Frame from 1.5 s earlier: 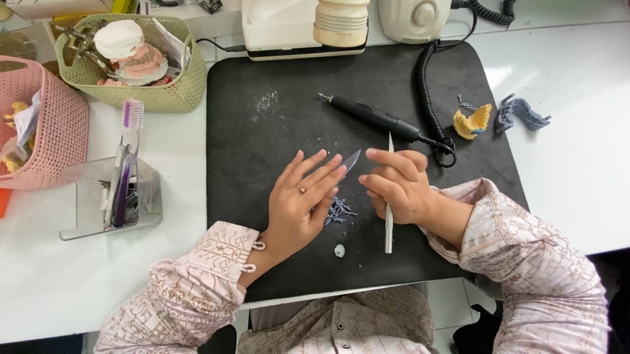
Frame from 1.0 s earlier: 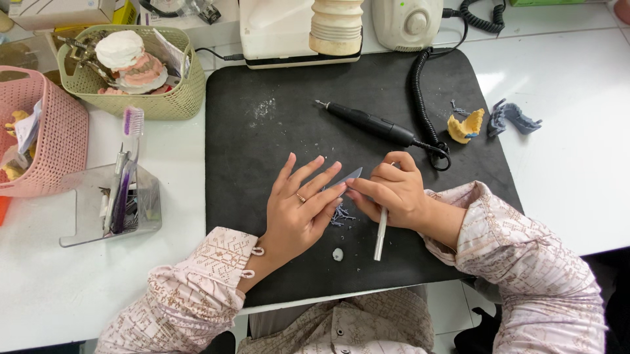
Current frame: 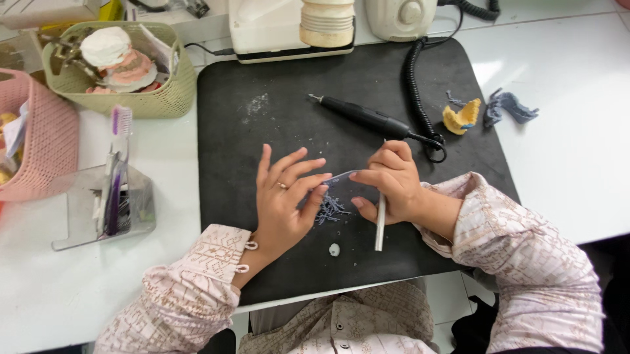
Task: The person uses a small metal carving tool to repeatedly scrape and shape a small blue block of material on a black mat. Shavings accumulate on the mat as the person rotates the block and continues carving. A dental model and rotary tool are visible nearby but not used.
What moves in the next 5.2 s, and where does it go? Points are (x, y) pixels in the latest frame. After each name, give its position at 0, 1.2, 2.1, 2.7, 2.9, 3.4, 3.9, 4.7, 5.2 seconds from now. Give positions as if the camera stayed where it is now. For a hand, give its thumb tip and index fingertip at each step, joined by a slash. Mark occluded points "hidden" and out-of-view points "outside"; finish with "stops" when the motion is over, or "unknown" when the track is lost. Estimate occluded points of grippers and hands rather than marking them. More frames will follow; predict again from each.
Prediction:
thin blue-gray resin plate: (338, 178) (326, 168) (320, 171) (322, 171) stops
silver metal carving knife: (382, 204) (509, 75) (377, 150) (375, 150) (377, 151) (380, 151) (377, 142) (381, 147) (382, 149)
left hand: (324, 186)/(326, 179) (308, 165)/(319, 150) (300, 166)/(318, 155) (304, 168)/(319, 158) (310, 170)/(320, 158) (308, 165)/(322, 157) (310, 166)/(321, 157) (323, 172)/(322, 161) (322, 171)/(320, 163)
right hand: (354, 198)/(356, 176) (492, 57)/(498, 98) (376, 157)/(369, 148) (372, 154)/(365, 147) (372, 154)/(367, 148) (370, 156)/(372, 147) (364, 149)/(356, 142) (351, 159)/(358, 146) (351, 162)/(357, 150)

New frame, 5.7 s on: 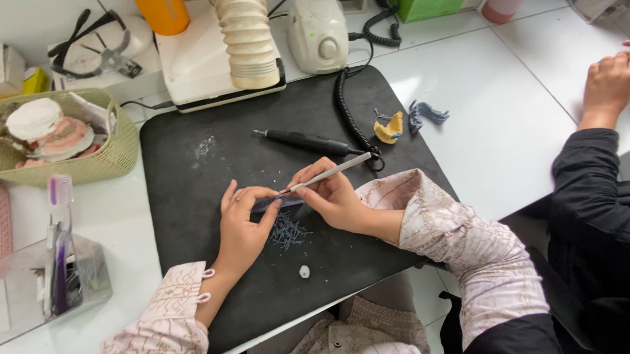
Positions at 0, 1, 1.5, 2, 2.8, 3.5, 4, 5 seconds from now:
thin blue-gray resin plate: (277, 202) (284, 203) (286, 205) (280, 203) (271, 190) (277, 199) (279, 202) (282, 202)
silver metal carving knife: (324, 175) (323, 173) (328, 173) (328, 170) (341, 163) (333, 176) stops
left hand: (278, 202)/(274, 198) (279, 201)/(275, 195) (280, 201)/(277, 195) (280, 200)/(276, 195) (262, 196)/(251, 186) (272, 206)/(274, 192) stops
right hand: (302, 190)/(306, 179) (302, 188)/(305, 179) (308, 185)/(310, 178) (304, 184)/(307, 178) (323, 167)/(321, 165) (312, 186)/(309, 180) stops

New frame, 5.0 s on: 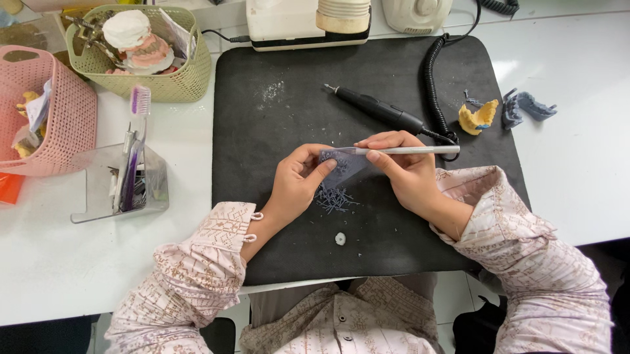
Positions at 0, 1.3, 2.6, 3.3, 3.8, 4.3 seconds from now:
thin blue-gray resin plate: (341, 165) (338, 161) (340, 168) (341, 167) (335, 158) (330, 153)

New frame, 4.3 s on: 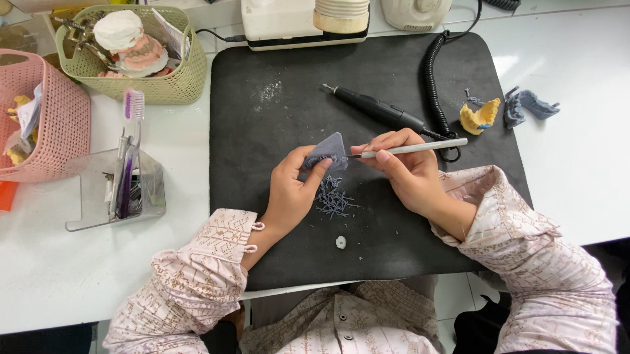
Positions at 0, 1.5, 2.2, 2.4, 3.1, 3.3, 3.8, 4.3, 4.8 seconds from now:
thin blue-gray resin plate: (328, 153) (328, 155) (328, 154) (333, 161) (339, 168) stops
silver metal carving knife: (406, 148) (405, 171) (408, 169) (411, 164) (409, 154) (408, 154) (406, 150) (403, 146) (403, 145)
left hand: (328, 162)/(327, 151) (329, 165)/(323, 151) (328, 165)/(323, 151) (334, 173)/(330, 157) (340, 180)/(339, 165) stops
right hand: (382, 154)/(380, 150) (373, 177)/(371, 172) (378, 175)/(376, 171) (381, 168)/(380, 162) (384, 159)/(382, 156) (383, 160)/(381, 156) (377, 156)/(377, 153) stops

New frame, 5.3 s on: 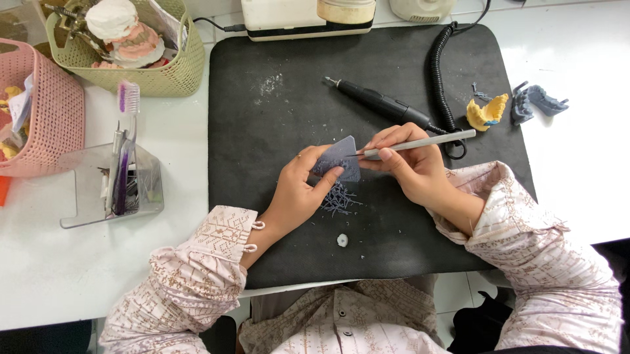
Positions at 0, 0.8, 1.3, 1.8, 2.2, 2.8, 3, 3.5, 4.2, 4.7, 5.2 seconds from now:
thin blue-gray resin plate: (339, 160) (339, 163) (336, 161) (334, 164) (331, 162) stops
silver metal carving knife: (411, 145) (409, 149) (418, 148) (413, 150) (413, 149) (411, 149) (411, 152) (407, 154) (404, 160) (415, 147) (413, 146)
left hand: (340, 170)/(339, 152) (341, 173)/(341, 157) (337, 170)/(333, 160) (338, 174)/(332, 159) (333, 173)/(326, 157) (334, 171)/(324, 154) (332, 170)/(327, 155) (334, 174)/(327, 165) (329, 165)/(325, 152) (331, 170)/(327, 163) (331, 171)/(333, 160)
right hand: (385, 151)/(383, 146) (382, 156)/(383, 151) (390, 154)/(389, 149) (387, 155)/(386, 151) (385, 154)/(384, 151) (383, 156)/(381, 150) (382, 158)/(381, 152) (379, 160)/(377, 157) (374, 162)/(374, 159) (389, 150)/(387, 146) (388, 151)/(385, 149)

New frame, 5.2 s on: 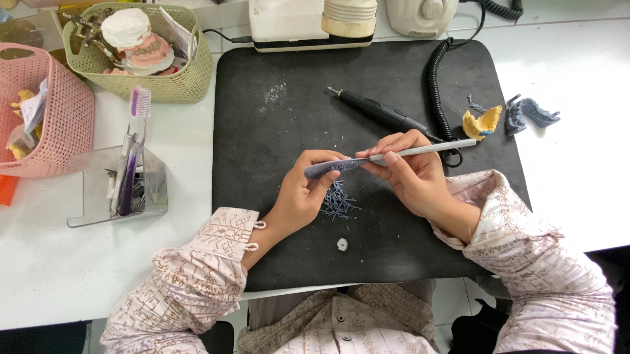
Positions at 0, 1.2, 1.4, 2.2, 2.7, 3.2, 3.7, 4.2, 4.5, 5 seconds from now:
thin blue-gray resin plate: (332, 166) (330, 164) (333, 166) (334, 164) (337, 165) (333, 165) (335, 166) (333, 165) (336, 165) (361, 162)
silver metal carving knife: (415, 150) (412, 152) (411, 150) (408, 150) (407, 151) (409, 155) (404, 153) (405, 159) (418, 184) (401, 178)
left hand: (336, 173)/(337, 163) (332, 170)/(332, 163) (335, 173)/(337, 163) (339, 169)/(343, 159) (341, 170)/(345, 158) (323, 161)/(335, 157) (329, 166)/(340, 161) (327, 162)/(338, 159) (332, 166)/(340, 157) (344, 182)/(358, 163)
right hand: (391, 155)/(388, 153) (388, 156)/(386, 154) (387, 155)/(384, 153) (383, 154)/(381, 153) (384, 151)/(384, 155) (383, 160)/(381, 153) (381, 159)/(381, 156) (376, 163)/(375, 161) (383, 176)/(386, 168) (369, 170)/(375, 154)

